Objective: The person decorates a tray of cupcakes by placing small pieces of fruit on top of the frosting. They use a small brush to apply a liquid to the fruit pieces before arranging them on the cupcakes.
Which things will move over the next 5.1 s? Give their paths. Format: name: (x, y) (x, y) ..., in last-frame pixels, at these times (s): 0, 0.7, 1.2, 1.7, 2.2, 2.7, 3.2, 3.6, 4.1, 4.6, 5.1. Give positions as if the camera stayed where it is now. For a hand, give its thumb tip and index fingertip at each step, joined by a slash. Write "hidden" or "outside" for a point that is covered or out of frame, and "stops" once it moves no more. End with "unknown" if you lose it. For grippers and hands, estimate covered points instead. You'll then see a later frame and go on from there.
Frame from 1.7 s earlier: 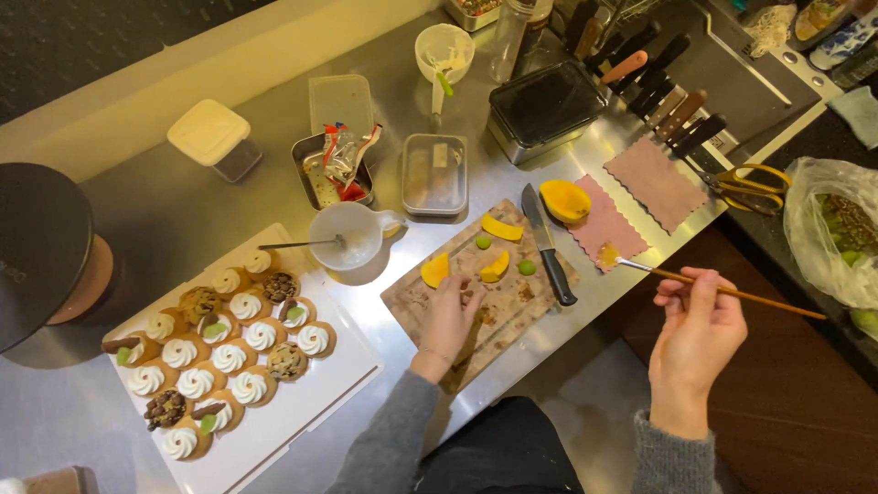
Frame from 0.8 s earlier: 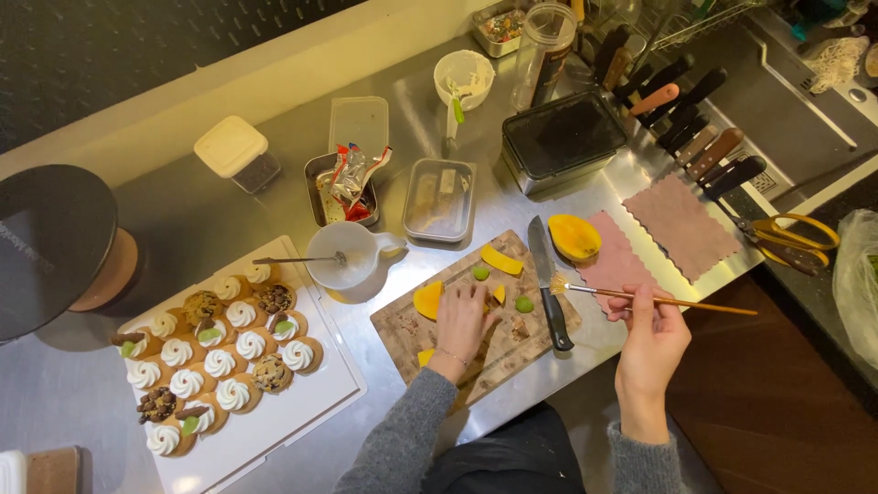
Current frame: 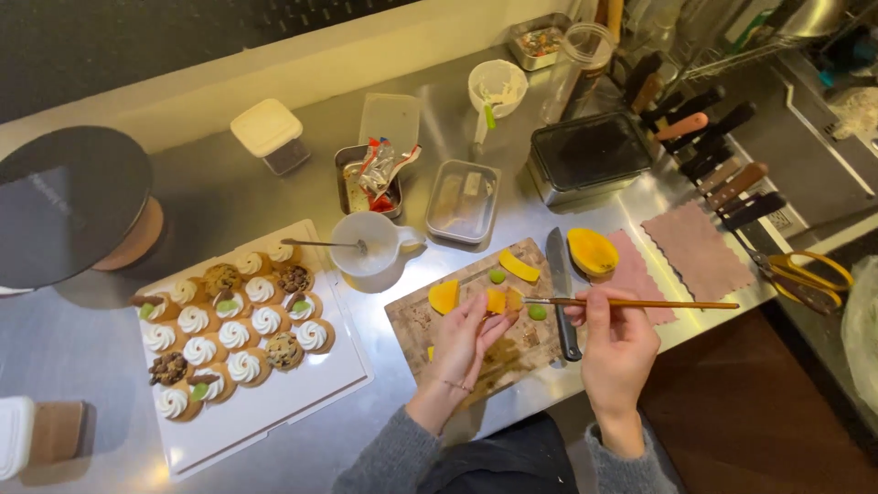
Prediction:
long wooden-handled brush: (627, 303) (432, 315) (304, 374) (267, 415) (412, 265) (407, 253) (408, 235) stops
small mango cube: (495, 301) (347, 339) (194, 405) (206, 390) (242, 374) (261, 378) (219, 356) (228, 333) (243, 253) (251, 260) (255, 260)
left hand: (486, 296)/(503, 291) (342, 345)/(353, 320) (163, 412)/(202, 384) (171, 400)/(209, 364) (216, 383)/(237, 354) (243, 380)/(260, 356) (207, 351)/(232, 323) (220, 339)/(226, 307) (243, 245)/(250, 244) (246, 256)/(242, 259) (249, 260)/(245, 261)
right hand: (596, 292)/(586, 295) (381, 322)/(383, 323) (240, 390)/(252, 386) (199, 425)/(206, 421) (379, 261)/(375, 261) (394, 265)/(413, 276) (215, 370)/(200, 357) (200, 354)/(179, 342) (232, 259)/(222, 246) (253, 262)/(243, 253) (262, 260)/(252, 254)

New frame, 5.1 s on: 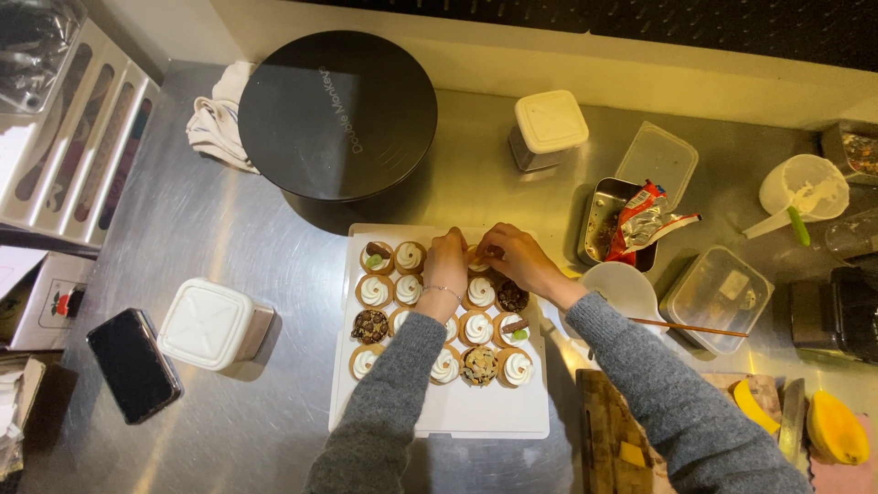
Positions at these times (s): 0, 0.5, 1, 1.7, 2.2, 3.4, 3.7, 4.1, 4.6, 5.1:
long wooden-handled brush: (680, 327) (680, 327) (680, 327) (680, 327) (658, 335) outside outside (688, 487) outside (725, 356)
small mango cube: (699, 470) (699, 470) (699, 470) (661, 488) (568, 477) (553, 476) (550, 491) outside (531, 478) (497, 440)
left hand: (468, 253)/(462, 251) (490, 331)/(488, 326) (542, 488)/(542, 468) outside/(679, 480) outside/(589, 485) outside/(570, 473) outside outside outside/(542, 472) (508, 469)/(504, 431)
right hand: (486, 264)/(482, 254) outside/(874, 405) (668, 458)/(684, 441) outside (685, 339)/(694, 330) outside outside (702, 473)/(684, 491) outside (759, 358)/(733, 357)

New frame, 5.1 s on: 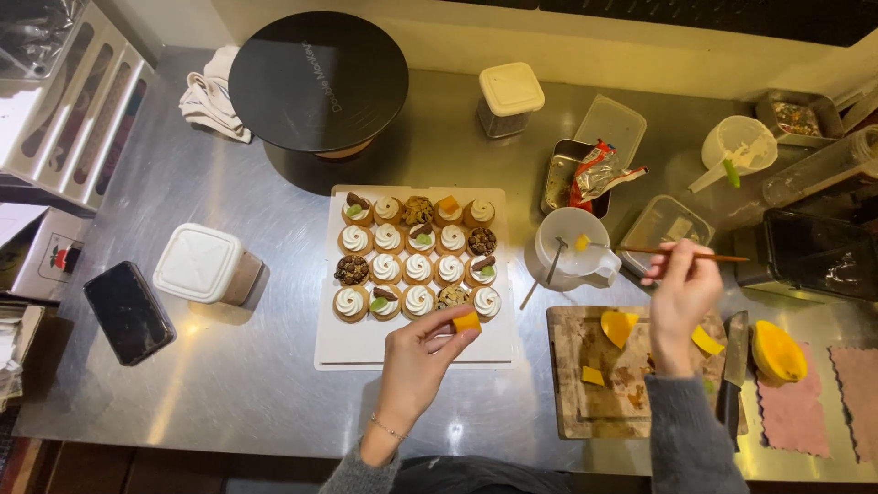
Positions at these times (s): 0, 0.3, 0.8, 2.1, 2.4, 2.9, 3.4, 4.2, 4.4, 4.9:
long wooden-handled brush: (661, 251) (621, 260) (621, 260) (621, 260) (621, 260) (621, 260) (621, 260) (621, 260) (621, 260) (598, 245)
small mango cube: (466, 321) (451, 308) (399, 278) hidden hidden (387, 234) stops
small mango cube: (662, 354) (662, 354) (662, 354) (662, 354) (662, 354) (662, 354) (662, 354) (538, 340) (519, 337) (494, 332)
left hand: (475, 336)/(471, 309) (452, 320)/(451, 287) (404, 294)/(398, 249) (379, 235)/(379, 231) (393, 236)/(392, 237) (357, 226)/(345, 204) (483, 389)/(486, 363) (550, 343)/(555, 328) (518, 327)/(532, 319) (486, 328)/(496, 316)
right hand: (685, 243)/(666, 247) (619, 289)/(639, 324) (400, 283)/(390, 274) (395, 237)/(384, 221) (400, 236)/(394, 221) (553, 226)/(553, 214) (650, 361)/(667, 340) (561, 348)/(556, 339) (626, 275)/(645, 274) (599, 235)/(595, 239)

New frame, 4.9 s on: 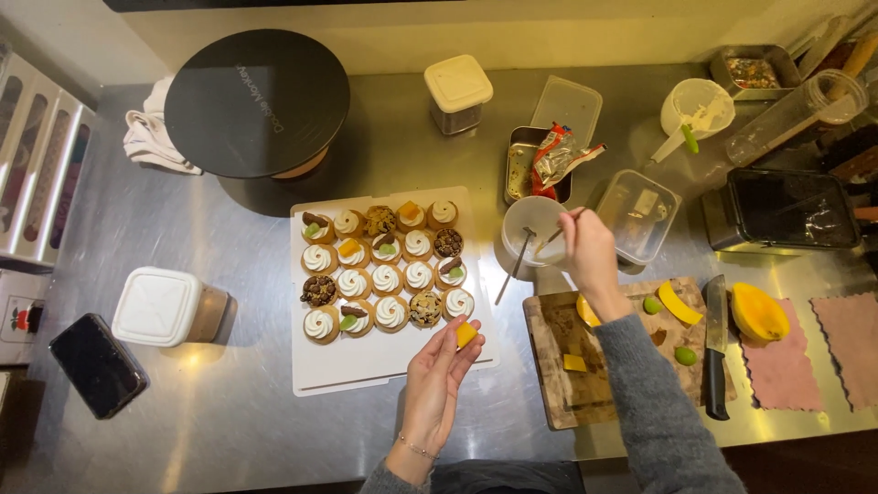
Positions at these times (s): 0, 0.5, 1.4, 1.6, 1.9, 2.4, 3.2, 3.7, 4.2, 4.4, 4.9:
long wooden-handled brush: (562, 229) (559, 328) (551, 330) (555, 327) (548, 337) (563, 345) (629, 277) (579, 252) stops
small mango cube: (465, 333) (465, 324) (453, 328) (456, 331) (453, 323) (452, 323) (448, 325) (428, 328) (413, 314) (407, 305) (390, 252)
left hand: (452, 332)/(464, 317) (456, 334)/(459, 307) (436, 330)/(454, 312) (443, 337)/(449, 312) (442, 339)/(440, 314) (436, 334)/(437, 317) (435, 337)/(438, 313) (420, 340)/(414, 318) (398, 326)/(395, 311) (389, 314)/(383, 297) (377, 258)/(374, 241)
right hand: (561, 219)/(559, 224) (575, 322)/(552, 331) (565, 321)/(546, 328) (575, 320)/(556, 323) (564, 335)/(546, 335) (589, 347)/(569, 342) (670, 277)/(643, 277) (559, 300)/(578, 328) (400, 327)/(402, 312) (395, 317)/(397, 296) (378, 265)/(378, 245)

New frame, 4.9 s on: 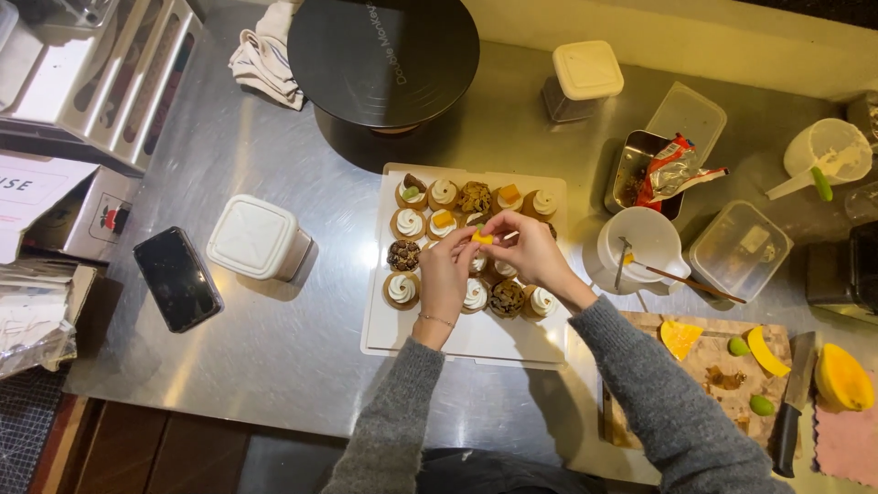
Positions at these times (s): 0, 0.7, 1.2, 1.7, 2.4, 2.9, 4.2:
small mango cube: (481, 239) (526, 280) (528, 310) (515, 296) (513, 290) (511, 294) (482, 249)
left hand: (478, 244)/(477, 226) (515, 290)/(521, 271) (521, 319)/(522, 297) (509, 306)/(511, 285) (504, 299)/(505, 278) (503, 304)/(503, 285) (476, 251)/(478, 239)
right hand: (477, 251)/(481, 231) (520, 293)/(531, 274) (527, 323)/(536, 307) (513, 306)/(522, 291) (507, 299)/(516, 284) (507, 305)/(516, 290) (479, 257)/(484, 254)

